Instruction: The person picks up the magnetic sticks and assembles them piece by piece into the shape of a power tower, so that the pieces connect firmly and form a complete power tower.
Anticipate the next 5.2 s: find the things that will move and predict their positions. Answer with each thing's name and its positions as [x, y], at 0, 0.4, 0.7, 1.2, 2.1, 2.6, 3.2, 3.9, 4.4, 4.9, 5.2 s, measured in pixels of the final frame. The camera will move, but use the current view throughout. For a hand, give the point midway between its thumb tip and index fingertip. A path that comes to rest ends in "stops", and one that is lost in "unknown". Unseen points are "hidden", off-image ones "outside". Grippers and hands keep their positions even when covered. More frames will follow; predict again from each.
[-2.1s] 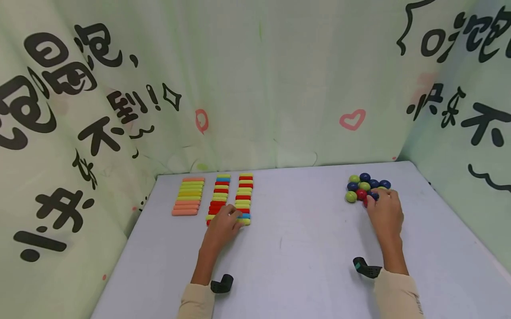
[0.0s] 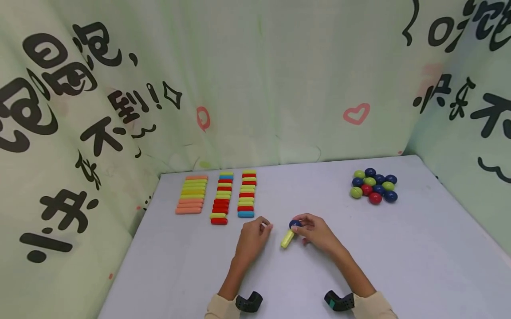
short yellow magnetic stick: [287, 239] [298, 240] [305, 239] [302, 240] [299, 243] [295, 235] [289, 235] [282, 223] [283, 225] [275, 232] [278, 228]
dark blue ball: [295, 225] [299, 223] [298, 223] [293, 225] [286, 228] [280, 228] [272, 232] [267, 228] [268, 230] [269, 239] [269, 241]
short blue magnetic stick: [246, 214] [248, 214] [248, 221] [273, 237] [276, 244] [277, 246] [275, 250] [276, 243] [279, 245] [282, 250] [282, 249]
green ball: [356, 192] [356, 192] [356, 192] [356, 192] [356, 192] [356, 192] [353, 194] [300, 218] [295, 219] [283, 220] [283, 220]
left hand: [279, 225] [257, 216] [258, 220] [282, 229] [287, 230] [287, 228] [284, 229] [280, 224] [282, 228] [289, 235] [287, 246]
right hand: [298, 222] [303, 219] [303, 219] [299, 221] [294, 228] [338, 195] [354, 191] [304, 217] [299, 218] [296, 213] [331, 195]

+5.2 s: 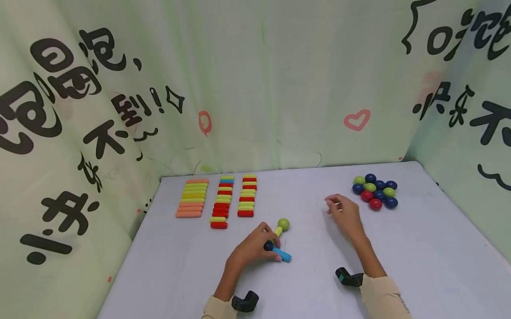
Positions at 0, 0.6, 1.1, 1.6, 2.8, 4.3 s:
short yellow magnetic stick: [278, 233] [277, 229] [274, 226] [274, 225] [284, 257] [285, 256]
dark blue ball: [269, 245] [268, 242] [271, 241] [271, 241] [301, 264] [301, 262]
short blue magnetic stick: [282, 254] [282, 248] [284, 243] [284, 241] [299, 248] [297, 246]
green ball: [283, 224] [282, 220] [277, 216] [276, 216] [270, 250] hidden
red ball: [375, 204] [372, 205] [311, 230] [300, 239] [298, 232] [293, 228]
short red magnetic stick: [246, 214] [246, 214] [246, 214] [246, 214] [252, 228] [285, 236]
left hand: [287, 251] [287, 246] [288, 241] [288, 238] [261, 228] [290, 236]
right hand: [332, 200] [371, 205] [315, 229] [302, 238] [300, 230] [296, 226]

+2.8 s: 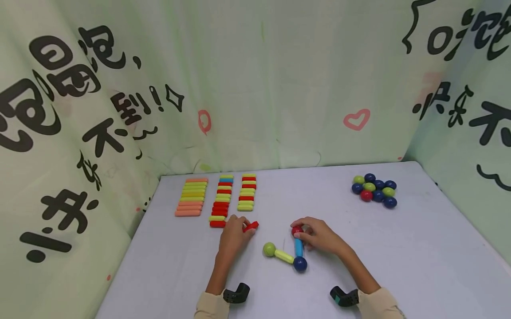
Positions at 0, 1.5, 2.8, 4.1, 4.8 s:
short yellow magnetic stick: [283, 256] [284, 255] [283, 240] [278, 241] [278, 243]
dark blue ball: [300, 263] [300, 261] [295, 253] [289, 254] [289, 255]
green ball: [269, 249] hidden [275, 230] [269, 230] [268, 233]
short red magnetic stick: [252, 227] [284, 235] [289, 228] [284, 228] [282, 230]
short red magnetic stick: [217, 224] [217, 224] [218, 224] [258, 216] [266, 221]
left hand: [261, 227] [290, 235] [226, 225] [267, 219] [275, 220]

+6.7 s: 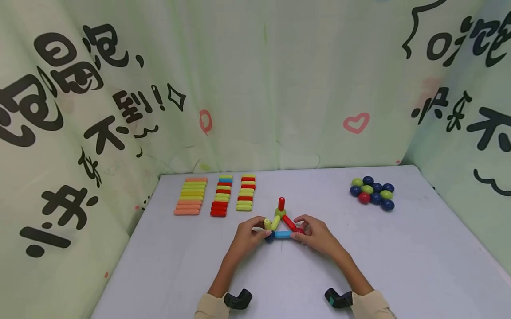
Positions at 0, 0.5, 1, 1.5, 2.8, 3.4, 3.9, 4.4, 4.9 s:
dark blue ball: [270, 237] [269, 238] [267, 225] stops
green ball: [280, 213] [281, 214] [292, 213] [291, 220] stops
red ball: [299, 232] [299, 234] [293, 239] [282, 246] stops
short red magnetic stick: [282, 203] [282, 204] [294, 204] [293, 212] stops
short yellow magnetic stick: [244, 208] [244, 208] [245, 208] [244, 219] [284, 238] stops
red ball: [364, 198] [364, 198] [364, 198] [364, 198] [364, 198] [361, 200] [359, 202] [360, 208] [328, 206]
left hand: [277, 225] [277, 223] [254, 209] [254, 220] [291, 238] [283, 227] [269, 216] [272, 221] [272, 220]
right hand: [299, 227] [295, 230] [295, 234] [299, 217] [296, 220] [349, 191] [359, 198] [360, 207] [331, 204]

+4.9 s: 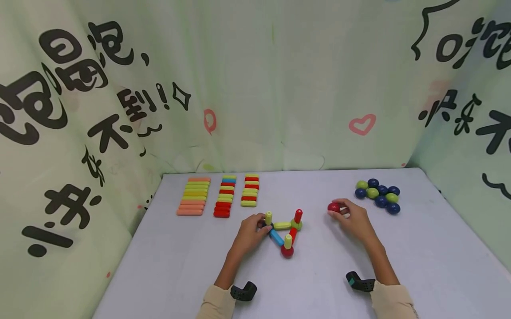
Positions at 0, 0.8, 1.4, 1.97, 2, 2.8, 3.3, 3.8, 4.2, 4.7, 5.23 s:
short yellow magnetic stick: [282, 226] [282, 226] [281, 224] [279, 223] [279, 223] [278, 222] [279, 231] [279, 231] [282, 240] [286, 246] [288, 236]
dark blue ball: [268, 227] [268, 229] [272, 237] [273, 235] [273, 235] [276, 236] [283, 250] [284, 250] [291, 256] [298, 259] [304, 239]
short blue magnetic stick: [276, 237] [278, 239] [289, 237] [288, 234] [289, 234] [289, 235] [294, 240] [296, 240] [299, 242] [301, 241] [295, 225]
green ball: [296, 225] [296, 225] [286, 215] [281, 212] [282, 212] [280, 213] [277, 222] [277, 221] [275, 229] [276, 235] [273, 235]
red ball: [287, 252] [290, 253] [305, 238] [303, 233] [303, 233] [304, 231] [306, 231] [307, 231] [306, 231] [304, 230] [288, 214]
short red magnetic stick: [293, 234] [294, 234] [294, 226] [292, 222] [292, 222] [291, 221] [291, 226] [292, 226] [290, 229] [289, 232] [282, 224]
short red magnetic stick: [298, 216] [297, 217] [286, 207] [281, 205] [282, 205] [280, 206] [276, 214] [277, 215] [275, 223] [275, 229] [273, 230]
short yellow magnetic stick: [268, 218] [269, 220] [273, 228] [273, 227] [273, 227] [275, 229] [283, 240] [284, 240] [291, 246] [299, 250] [304, 230]
short yellow magnetic stick: [288, 241] [290, 242] [304, 228] [304, 223] [304, 223] [304, 222] [306, 224] [306, 224] [307, 224] [304, 223] [289, 207]
red ball: [334, 208] [297, 206] [285, 197] [281, 195] [281, 195] [279, 196] [275, 205] [276, 205] [275, 213] [275, 220] [273, 220]
dark blue ball: [360, 193] [360, 193] [358, 193] [354, 201] [352, 202] [307, 211] [308, 214] [307, 213] [308, 213] [306, 213] [289, 197]
green ball: [362, 185] [362, 185] [362, 185] [362, 185] [362, 185] [362, 185] [362, 185] [358, 185] [353, 191] [341, 206] [324, 205]
left hand: [277, 221] [277, 227] [284, 234] [284, 233] [284, 233] [284, 236] [285, 243] [284, 227] stops
right hand: [336, 206] [303, 204] [356, 190] [353, 198] [352, 199] [312, 210] [322, 199] [358, 181] [353, 190] [343, 202] [328, 204]

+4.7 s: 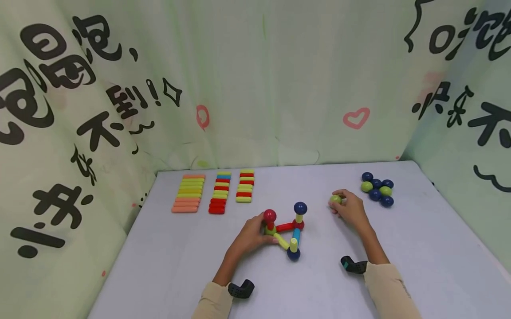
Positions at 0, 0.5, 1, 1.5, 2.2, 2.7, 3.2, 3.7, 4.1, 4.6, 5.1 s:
dark blue ball: [293, 253] [299, 234] [299, 233] [299, 233] [299, 232] [299, 232] [296, 234] [291, 236] stops
short blue magnetic stick: [296, 236] [290, 220] [289, 219] [289, 219] [289, 219] [289, 219] [286, 221] [283, 223] stops
green ball: [271, 230] [268, 231] [268, 230] [269, 232] [268, 232] [268, 232] [266, 236] [262, 236] [261, 238] [262, 240] [262, 242]
red ball: [299, 225] [283, 210] [282, 209] [282, 210] [282, 209] [281, 209] [278, 211] [276, 212] stops
short red magnetic stick: [284, 228] [277, 219] [277, 219] [277, 218] [277, 218] [277, 218] [274, 221] [270, 223] stops
short red magnetic stick: [270, 225] [268, 225] [269, 226] [269, 226] [269, 225] [269, 225] [266, 229] [262, 230] [261, 232] stops
short yellow magnetic stick: [294, 245] [299, 225] [299, 226] [299, 226] [299, 226] [300, 226] [297, 228] [293, 231] stops
short yellow magnetic stick: [299, 218] [284, 202] [282, 202] [282, 202] [282, 202] [282, 203] [279, 205] [277, 206] [276, 207] [276, 208] hidden
red ball: [270, 215] [268, 216] [269, 216] [269, 216] [269, 216] [268, 216] [266, 220] [261, 220] [260, 223] [261, 225] [262, 227]
dark blue ball: [300, 208] [284, 193] [282, 193] [282, 193] [283, 193] [282, 193] [279, 195] [277, 197] [276, 197] stops
green ball: [335, 200] [318, 200] [300, 215] [300, 216] [300, 216] [300, 216] [298, 218] [294, 221] stops
long salmon-orange magnetic stick: [184, 209] [184, 209] [184, 209] [184, 209] [184, 209] [186, 209] [185, 218] [249, 211] [265, 210] [269, 213] [269, 214]
left hand: [282, 227] [282, 224] [282, 224] [259, 218] [222, 209] [196, 211] [195, 216] [255, 204] [271, 209] [274, 213] [276, 216]
right hand: [337, 197] [322, 198] [306, 215] [308, 216] [302, 230] [301, 230] [299, 232] [296, 236] stops

